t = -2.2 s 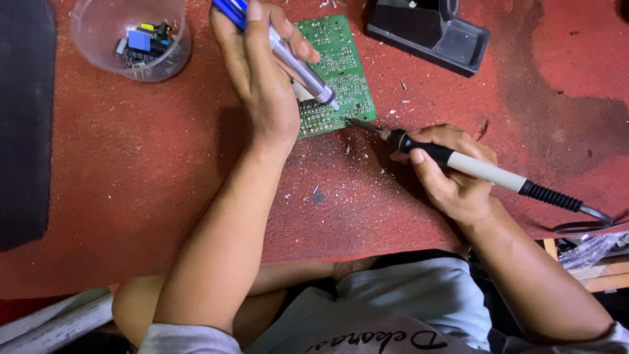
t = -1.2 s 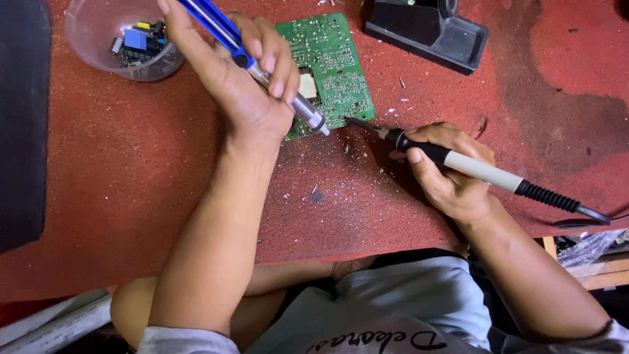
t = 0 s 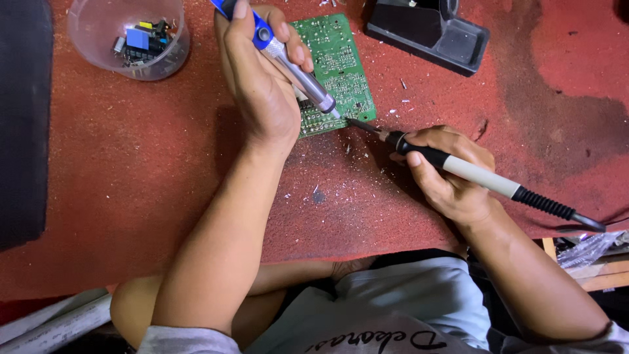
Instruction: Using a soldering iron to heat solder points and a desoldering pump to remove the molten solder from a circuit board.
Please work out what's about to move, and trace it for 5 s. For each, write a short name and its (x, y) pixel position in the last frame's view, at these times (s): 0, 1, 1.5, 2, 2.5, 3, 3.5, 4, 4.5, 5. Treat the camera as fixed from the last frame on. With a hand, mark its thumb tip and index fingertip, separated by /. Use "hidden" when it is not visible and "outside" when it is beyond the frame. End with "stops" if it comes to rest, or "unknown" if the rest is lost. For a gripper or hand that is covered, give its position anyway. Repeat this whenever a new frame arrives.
blue and silver desoldering pump: (275, 51) (290, 52) (292, 53) (296, 55) (298, 55) (299, 56) (306, 58) (328, 48) (286, 51) (281, 48)
white and black soldering iron: (447, 163) (424, 180) (428, 183) (430, 181) (434, 175) (442, 165) (457, 157) (467, 156) (455, 147) (458, 134)
left hand: (243, 10)/(259, 24) (269, 20)/(282, 28) (274, 20)/(287, 30) (280, 22)/(294, 33) (281, 25)/(295, 33) (283, 26)/(293, 34) (290, 30)/(302, 34) (348, 46)/(345, 33) (262, 6)/(267, 16) (256, 5)/(266, 17)
right hand: (411, 154)/(412, 142) (393, 171)/(392, 153) (396, 173)/(399, 156) (397, 172)/(400, 154) (399, 162)/(405, 151) (406, 155)/(410, 141) (420, 144)/(424, 133) (429, 141)/(436, 131) (417, 141)/(424, 128) (421, 126)/(424, 118)

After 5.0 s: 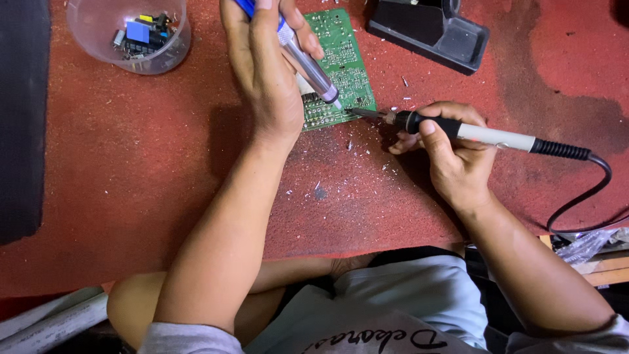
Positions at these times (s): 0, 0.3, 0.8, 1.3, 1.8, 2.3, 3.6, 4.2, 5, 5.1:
blue and silver desoldering pump: (288, 40) (285, 39) (281, 40) (283, 40) (284, 41) (293, 45) (301, 48) (278, 62) (270, 56) (270, 55)
white and black soldering iron: (461, 131) (464, 127) (468, 121) (468, 102) (467, 93) stops
left hand: outside/(274, 9) outside/(271, 6) outside/(266, 7) outside/(268, 12) (254, 3)/(270, 12) (266, 7)/(285, 19) (282, 13)/(292, 24) (188, 19)/(271, 41) outside/(242, 17) outside/(253, 11)
right hand: (423, 122)/(426, 114) (427, 119)/(429, 113) (434, 113)/(434, 105) (439, 94)/(430, 95) (437, 83)/(417, 105) (440, 83)/(420, 107) (437, 90)/(435, 89) (438, 90)/(434, 89) stops

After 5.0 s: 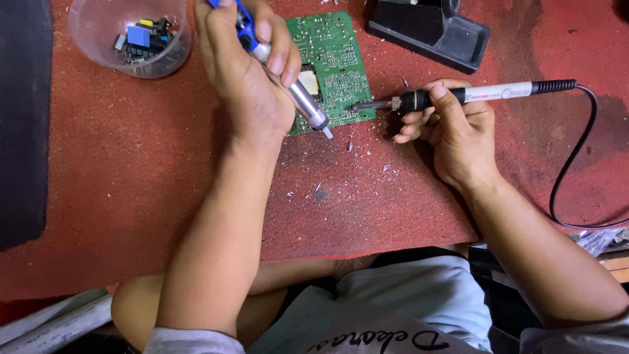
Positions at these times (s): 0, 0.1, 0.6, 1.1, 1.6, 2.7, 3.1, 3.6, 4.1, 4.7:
blue and silver desoldering pump: (267, 59) (267, 58) (273, 50) (291, 53) (297, 54) (305, 55) stops
white and black soldering iron: (467, 95) (466, 96) (467, 96) (467, 106) (451, 143) (461, 135) (466, 115) (466, 116) (470, 116) (470, 112)
left hand: outside/(239, 21) outside/(249, 15) (227, 4)/(254, 12) (262, 10)/(286, 24) (271, 11)/(290, 25) (282, 11)/(300, 28) (276, 12)/(296, 26) (278, 11)/(296, 24) (280, 10)/(302, 29) (279, 10)/(302, 26)
right hand: (436, 88)/(428, 90) (435, 88)/(430, 91) (435, 89)/(431, 89) (436, 99)/(432, 96) (416, 135)/(421, 127) (429, 119)/(439, 125) (433, 100)/(437, 110) (433, 101)/(437, 107) (437, 101)/(441, 109) (439, 98)/(442, 106)

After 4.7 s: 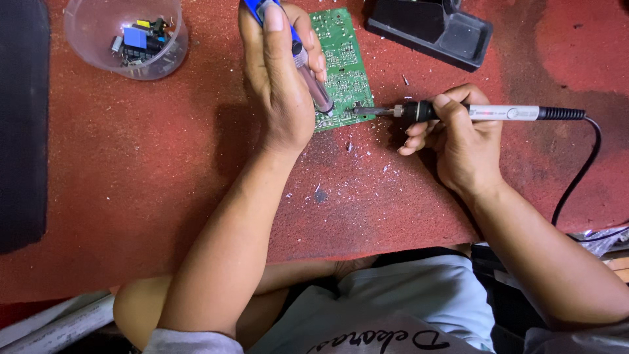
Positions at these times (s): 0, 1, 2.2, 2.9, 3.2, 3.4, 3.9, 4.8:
white and black soldering iron: (471, 112) (467, 114) (444, 164) (438, 172) (458, 140) (463, 132) (466, 119) (467, 120)
right hand: (439, 98)/(442, 105) (433, 99)/(438, 107) (406, 150)/(418, 143) (401, 155)/(411, 148) (422, 123)/(432, 129) (428, 116)/(436, 122) (433, 102)/(439, 111) (433, 104)/(440, 113)

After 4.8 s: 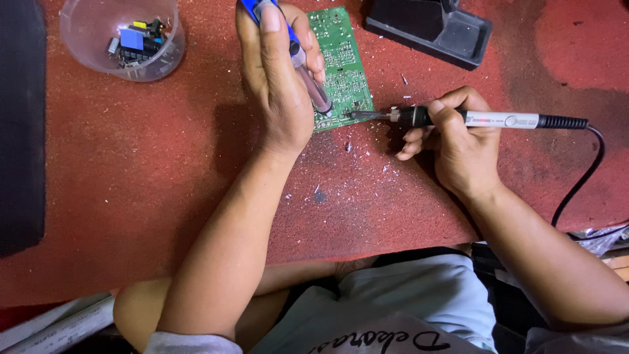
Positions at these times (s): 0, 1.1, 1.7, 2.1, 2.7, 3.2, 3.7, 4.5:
white and black soldering iron: (468, 119) (453, 153) (435, 182) (434, 181) (467, 119) (467, 120) (468, 117) (468, 114)
left hand: (268, 13)/(293, 31) (268, 12)/(293, 30) (269, 14)/(289, 27) (270, 13)/(291, 29) (268, 15)/(288, 26) (268, 15)/(291, 29) (268, 13)/(295, 32) (256, 14)/(280, 27)
right hand: (433, 104)/(440, 112) (416, 136)/(422, 134) (399, 166)/(409, 156) (399, 163)/(409, 154) (433, 106)/(440, 111) (433, 104)/(440, 112) (435, 101)/(440, 111) (436, 99)/(439, 109)

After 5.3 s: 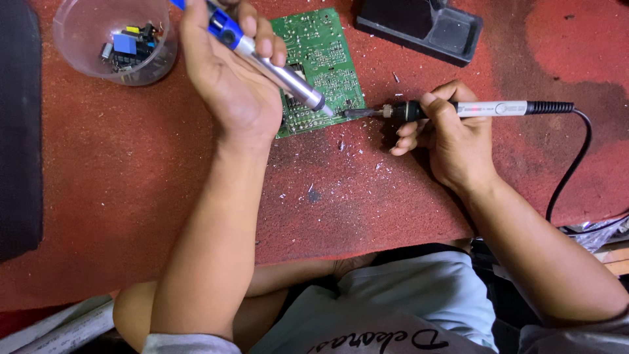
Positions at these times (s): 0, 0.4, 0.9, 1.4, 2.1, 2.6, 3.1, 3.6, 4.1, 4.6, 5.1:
blue and silver desoldering pump: (246, 47) (285, 55) (329, 59) (266, 41) (271, 46) (279, 51) (282, 52) stops
white and black soldering iron: (459, 109) (478, 106) (506, 100) (458, 109) (461, 106) (456, 110) (456, 109) (456, 122) (442, 149) (431, 171) (438, 160)
left hand: (192, 6)/(234, 17) (267, 23)/(281, 8) (350, 55)/(354, 40) (246, 5)/(247, 3) (256, 6)/(260, 12) (267, 13)/(271, 17) (273, 16)/(275, 2) (274, 16)/(279, 21) stops
right hand: (425, 96)/(430, 104) (444, 91)/(451, 99) (477, 80)/(478, 88) (425, 96)/(429, 104) (427, 91)/(432, 98) (422, 97)/(427, 105) (423, 96)/(427, 105) (420, 108)/(427, 113) (405, 138)/(412, 132) (392, 160)/(401, 149) (401, 148)/(412, 142)

